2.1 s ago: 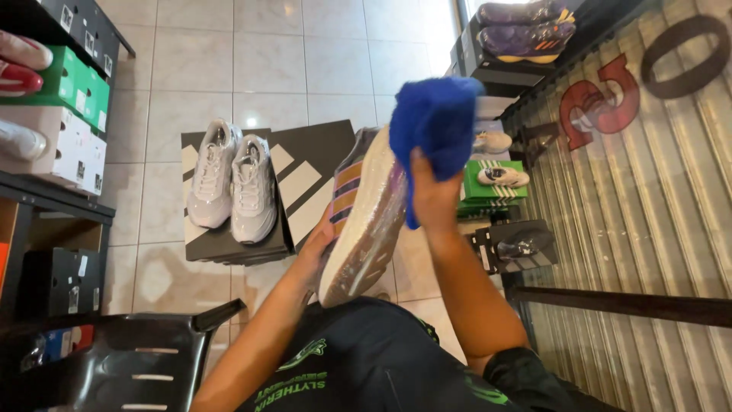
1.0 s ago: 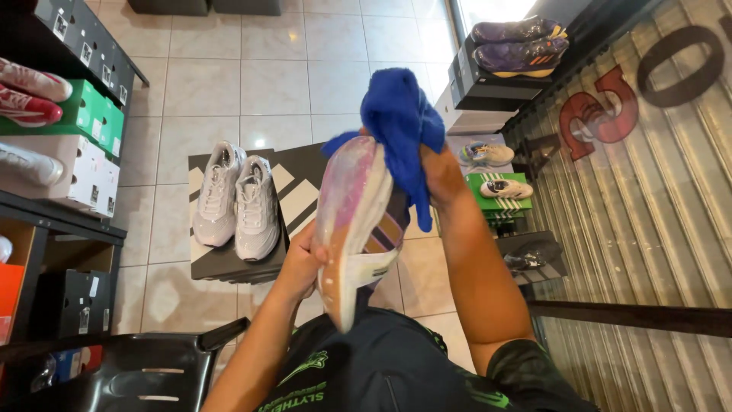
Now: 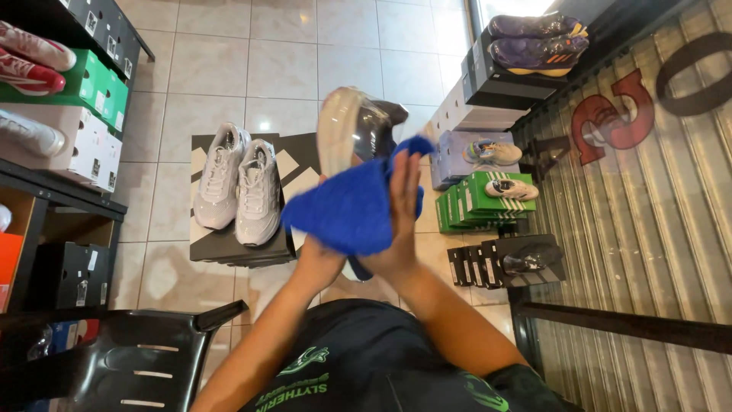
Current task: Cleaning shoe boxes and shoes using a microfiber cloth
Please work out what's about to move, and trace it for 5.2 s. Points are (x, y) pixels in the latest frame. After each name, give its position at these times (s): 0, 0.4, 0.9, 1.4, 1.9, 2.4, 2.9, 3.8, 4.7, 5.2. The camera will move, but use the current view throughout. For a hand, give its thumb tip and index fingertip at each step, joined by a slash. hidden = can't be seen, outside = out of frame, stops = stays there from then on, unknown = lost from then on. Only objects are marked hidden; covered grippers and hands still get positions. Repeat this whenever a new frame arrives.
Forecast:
dark purple plastic-wrapped sneaker: (357, 154) (363, 213) (285, 197) (232, 155) (233, 156) (234, 158) (234, 158) (234, 158) (234, 158) hidden
blue microfiber cloth: (352, 208) (422, 190) (351, 219) (326, 243) (335, 243) (384, 203) (389, 228) (391, 232) (434, 409) outside
black Adidas shoe box with white stripes: (297, 169) (297, 169) (297, 169) (297, 169) (297, 169) (279, 185) (338, 194) (327, 176) (460, 329) (402, 369)
left hand: (360, 238)/(335, 185) (336, 233)/(328, 191) (302, 225)/(266, 187) (251, 175)/(218, 147) (245, 176)/(210, 152) (316, 230)/(294, 208) (311, 217)/(283, 209) (308, 223)/(292, 221) (375, 331)/(383, 310) (371, 342)/(387, 333)
right hand: (338, 212)/(399, 154) (390, 202)/(405, 184) (347, 226)/(353, 209) (324, 247)/(337, 234) (334, 245)/(346, 233) (375, 209)/(390, 200) (380, 224)/(389, 222) (383, 229)/(393, 227) (404, 387)/(411, 389) outside

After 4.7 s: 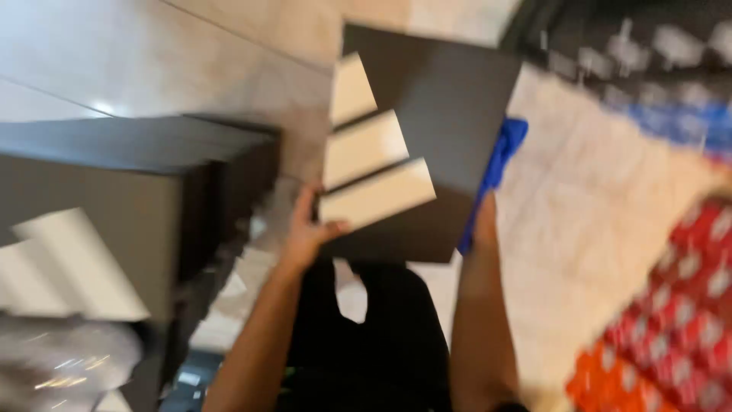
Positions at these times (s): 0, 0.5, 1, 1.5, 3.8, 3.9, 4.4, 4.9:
blue microfiber cloth: (499, 166) (484, 203) (487, 205) (412, 339) (337, 392) (337, 387) (390, 398) (389, 265)
black Adidas shoe box with white stripes: (412, 147) (425, 177) (419, 198) (400, 345) outside outside outside outside
left hand: (350, 227)/(330, 187) (373, 196)/(375, 158) (364, 199)/(366, 159) (351, 322)/(354, 263) (361, 374)/(352, 372) (369, 355)/(356, 335) outside (389, 299)/(377, 266)
right hand: (448, 193)/(456, 175) (438, 223)/(438, 220) (464, 223)/(464, 212) (393, 342)/(405, 332) (336, 401)/(332, 399) (352, 394)/(344, 391) (359, 402)/(380, 388) (399, 398)/(439, 379)

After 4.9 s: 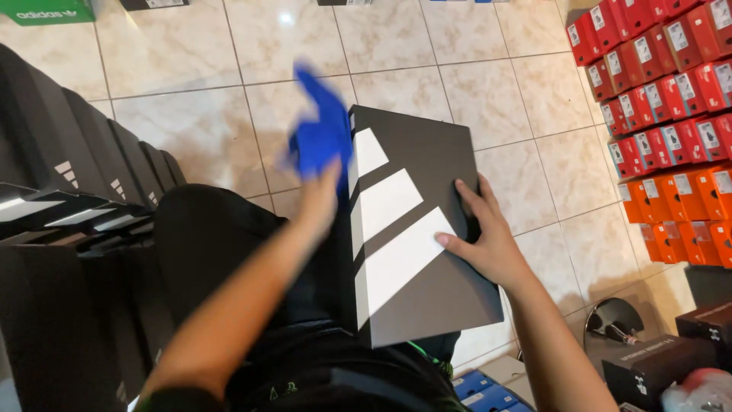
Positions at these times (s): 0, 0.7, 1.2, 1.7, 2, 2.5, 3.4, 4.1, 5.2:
blue microfiber cloth: (320, 132) (383, 97) (337, 106) (537, 221) (536, 130) (568, 195) (249, 207) (278, 182) (287, 230)
black Adidas shoe box with white stripes: (417, 223) (400, 225) (408, 230) (448, 208) (457, 207) (442, 196) (404, 229) (398, 225) (404, 238)
left hand: (343, 159)/(323, 163) (357, 135)/(357, 137) (286, 132)/(285, 122) (476, 233)/(506, 248) (509, 131)/(511, 129) (531, 189)/(547, 194) (208, 157)/(257, 164) (286, 174)/(281, 166) (300, 206)/(300, 181)
right hand: (433, 241)/(456, 181) (411, 371)/(389, 278) (596, 277)/(578, 240) (643, 232)/(614, 204) (628, 251)/(619, 220) (614, 217)/(592, 192) (500, 306)/(506, 277) (440, 324)/(445, 275) (451, 337)/(459, 307)

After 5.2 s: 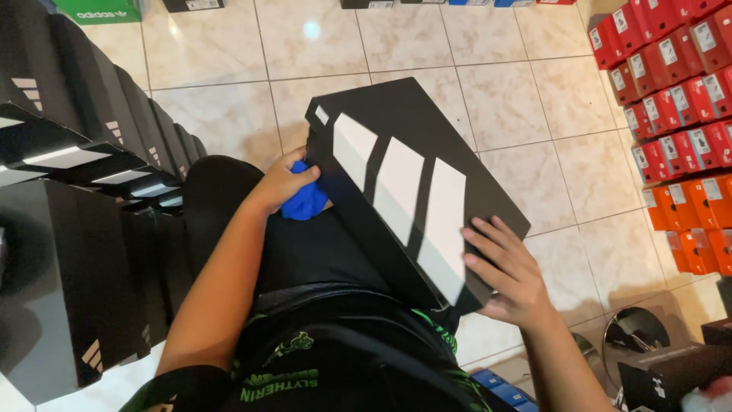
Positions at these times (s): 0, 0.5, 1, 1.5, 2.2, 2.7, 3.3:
blue microfiber cloth: (303, 197) (301, 198) (317, 191) (324, 189) (325, 189) (316, 214) (328, 217)
black Adidas shoe box with white stripes: (412, 200) (410, 203) (425, 202) (420, 198) (417, 187) (439, 191) (461, 219)
left hand: (316, 173)/(317, 152) (311, 169)/(314, 149) (336, 178)/(334, 145) (344, 190)/(342, 157) (344, 197)/(351, 157) (352, 188)/(350, 154) (345, 190)/(354, 174)
right hand: (452, 288)/(460, 254) (440, 335)/(434, 278) (419, 167)/(404, 121) (380, 136)/(376, 126) (334, 171)/(329, 148) (364, 136)/(362, 92) (553, 261)/(543, 263)

